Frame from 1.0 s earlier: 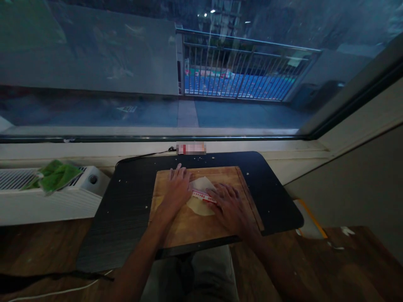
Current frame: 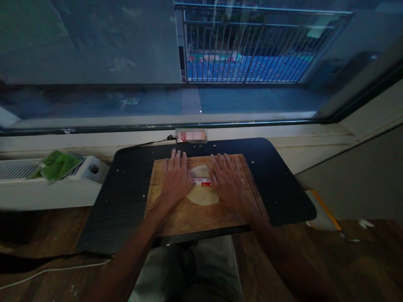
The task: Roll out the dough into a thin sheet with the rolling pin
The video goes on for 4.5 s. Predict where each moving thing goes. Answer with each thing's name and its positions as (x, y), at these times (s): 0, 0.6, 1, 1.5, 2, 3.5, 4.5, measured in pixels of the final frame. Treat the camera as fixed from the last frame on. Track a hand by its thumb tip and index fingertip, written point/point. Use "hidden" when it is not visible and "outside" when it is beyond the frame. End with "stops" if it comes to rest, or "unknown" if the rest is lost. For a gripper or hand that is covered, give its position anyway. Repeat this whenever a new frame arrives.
wooden rolling pin with red and white label: (201, 182) (202, 173) (201, 165) (203, 178) (202, 179) (203, 175) (201, 160)
left hand: (188, 170)/(185, 153) (187, 158)/(186, 143) (186, 147)/(185, 135) (184, 176)/(184, 165) (185, 175)/(186, 164) (189, 165)/(187, 160) (187, 147)/(186, 149)
right hand: (213, 172)/(211, 156) (211, 158)/(211, 140) (210, 146)/(210, 133) (218, 172)/(217, 164) (222, 172)/(217, 161) (218, 163)/(218, 154) (212, 144)/(215, 145)

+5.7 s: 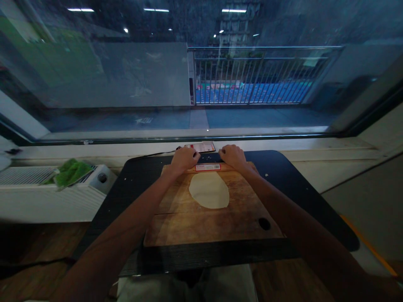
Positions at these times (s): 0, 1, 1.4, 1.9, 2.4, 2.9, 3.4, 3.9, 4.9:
wooden rolling pin with red and white label: (208, 167) (209, 170) (209, 172) (212, 180) (211, 176) (210, 172) (210, 179) (210, 172) (211, 176)
left hand: (197, 152)/(193, 156) (197, 157)/(193, 162) (198, 160)/(193, 165) (198, 171)/(196, 176) (199, 162)/(193, 167) (199, 157)/(193, 162) (199, 164)/(194, 171) (196, 156)/(193, 162) (199, 163)/(194, 169)
right hand: (221, 149)/(223, 153) (221, 153)/(223, 157) (221, 158)/(223, 164) (220, 170)/(224, 174) (221, 163)/(224, 168) (220, 157)/(223, 161) (219, 164)/(223, 170) (217, 158)/(220, 164) (219, 163)/(222, 168)

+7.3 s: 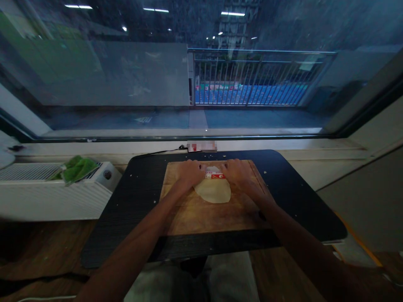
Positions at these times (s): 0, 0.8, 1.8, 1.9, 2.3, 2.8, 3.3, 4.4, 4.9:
left hand: (203, 165)/(198, 170) (201, 164)/(197, 170) (198, 162)/(193, 168) (197, 163)/(193, 167) (195, 164)/(193, 169) (196, 167)/(194, 172) (197, 167)/(194, 172) (196, 171)/(193, 177) (198, 176)/(195, 183)
right hand: (222, 163)/(227, 167) (221, 163)/(225, 169) (219, 163)/(224, 168) (220, 163)/(224, 169) (225, 164)/(228, 168) (225, 166)/(229, 168) (228, 171)/(232, 176) (226, 167)/(229, 170) (221, 162)/(223, 167)

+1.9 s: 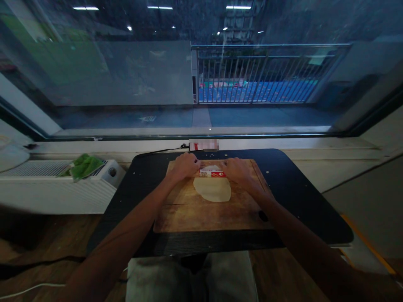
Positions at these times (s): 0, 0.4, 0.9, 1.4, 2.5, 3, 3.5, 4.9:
left hand: (199, 161)/(195, 166) (197, 163)/(194, 167) (198, 165)/(195, 170) (198, 165)/(195, 170) (198, 170)/(194, 176) (199, 174)/(197, 181) (201, 178)/(201, 186) (196, 166)/(193, 173)
right hand: (221, 162)/(226, 167) (227, 163)/(230, 167) (227, 164)/(231, 167) (229, 170)/(233, 175) (227, 165)/(231, 168) (223, 161)/(225, 165) (215, 156)/(215, 159) (225, 160)/(228, 163)

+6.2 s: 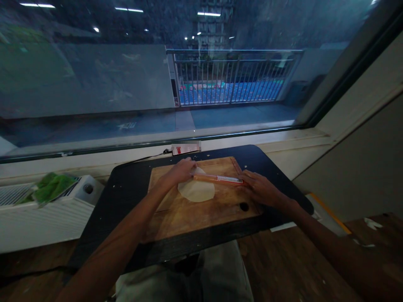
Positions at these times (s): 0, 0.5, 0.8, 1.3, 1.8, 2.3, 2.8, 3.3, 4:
wooden rolling pin with red and white label: (224, 180) (221, 173) (210, 182) (205, 193) (206, 185) (204, 184) (206, 198) (203, 182) (203, 194)
flat round sheet of dough: (196, 185) (204, 194) stops
left hand: (192, 174)/(195, 170) (194, 185)/(191, 181) (177, 169)/(177, 173) (184, 183)/(186, 172) (184, 169)/(183, 164) (186, 170)/(186, 165) (187, 193)/(185, 181) (187, 166)/(183, 155) (188, 193)/(185, 181)
right hand: (238, 185)/(233, 180) (231, 182)/(227, 180) (222, 190)/(218, 184) (217, 183)/(213, 173) (213, 157)/(213, 151) (213, 164)/(214, 155) (221, 189)/(222, 176) (212, 166)/(212, 154) (214, 187)/(215, 175)

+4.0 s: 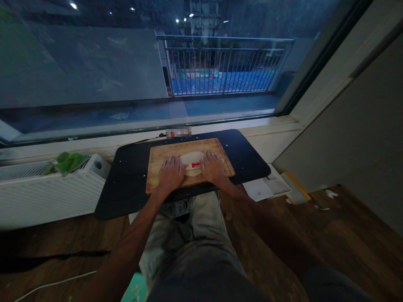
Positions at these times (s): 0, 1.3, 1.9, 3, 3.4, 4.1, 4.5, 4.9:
left hand: (181, 165)/(178, 157) (181, 150)/(178, 146) unknown
right hand: (201, 161)/(203, 152) (207, 149)/(205, 139) (208, 159)/(208, 150) (203, 150)/(203, 140) (206, 162)/(207, 154) (204, 160)/(207, 151) (200, 146)/(200, 138) (202, 156)/(201, 146)

